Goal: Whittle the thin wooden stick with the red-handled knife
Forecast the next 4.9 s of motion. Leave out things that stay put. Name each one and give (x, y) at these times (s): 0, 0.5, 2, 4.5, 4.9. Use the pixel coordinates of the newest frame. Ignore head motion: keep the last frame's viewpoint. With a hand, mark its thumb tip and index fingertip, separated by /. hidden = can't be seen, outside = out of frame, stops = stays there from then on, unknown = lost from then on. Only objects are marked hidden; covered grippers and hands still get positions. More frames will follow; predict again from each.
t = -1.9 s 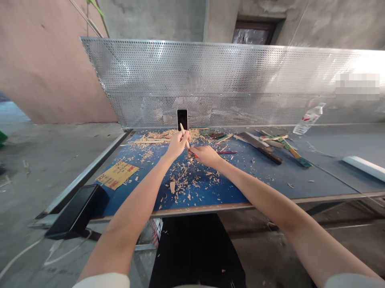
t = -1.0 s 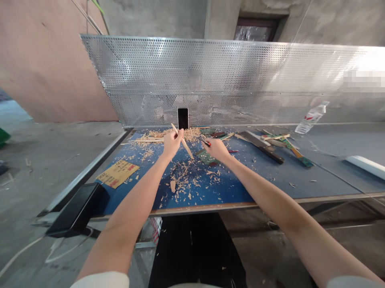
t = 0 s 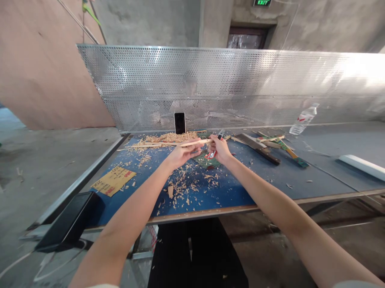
thin wooden stick: (196, 143) (190, 153) (192, 150) (193, 154) (195, 154)
red-handled knife: (218, 140) (209, 142) (203, 150) stops
left hand: (195, 145)/(199, 141) (197, 150)/(197, 151) (201, 150)/(196, 149) (200, 152)/(195, 152) (200, 152)/(196, 153)
right hand: (209, 134)/(212, 139) (202, 141)/(205, 143) (202, 151)/(204, 152) (203, 151)/(203, 149) (204, 150)/(205, 149)

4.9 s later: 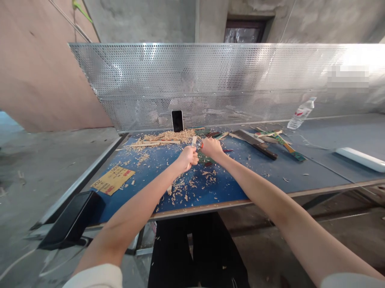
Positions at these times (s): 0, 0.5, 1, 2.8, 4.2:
thin wooden stick: (192, 151) (191, 151) hidden (186, 143) hidden
right hand: (201, 148)/(203, 146) (202, 145)/(204, 145) (202, 147)/(205, 147) (193, 146)/(195, 146) (194, 144)/(195, 145)

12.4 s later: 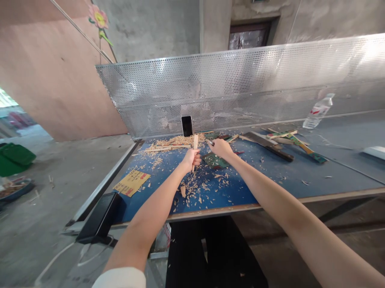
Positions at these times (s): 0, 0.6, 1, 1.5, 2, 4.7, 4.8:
red-handled knife: (212, 144) (204, 149) (205, 150) (204, 150) (212, 142) (217, 138) (216, 139)
right hand: (208, 143)/(212, 148) (204, 150)/(206, 151) (205, 150)/(207, 150) (204, 152)/(206, 151) (211, 142)/(214, 145) (209, 135)/(210, 143) (208, 135)/(210, 145)

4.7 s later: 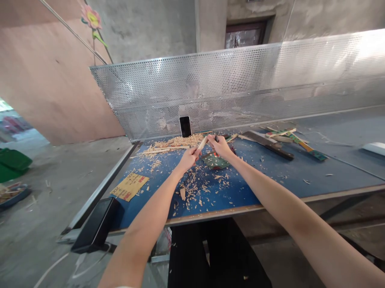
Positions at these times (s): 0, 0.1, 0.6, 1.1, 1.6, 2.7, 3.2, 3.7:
red-handled knife: (216, 138) (215, 139) (214, 140) (213, 141) (208, 147) (205, 150) (204, 149) (205, 147)
right hand: (208, 136)/(209, 144) (207, 136)/(208, 146) (204, 139)/(205, 144) (203, 137)/(208, 145) (202, 145)/(206, 151) (205, 153)/(206, 153) (204, 151)/(206, 152) (207, 149)/(208, 148)

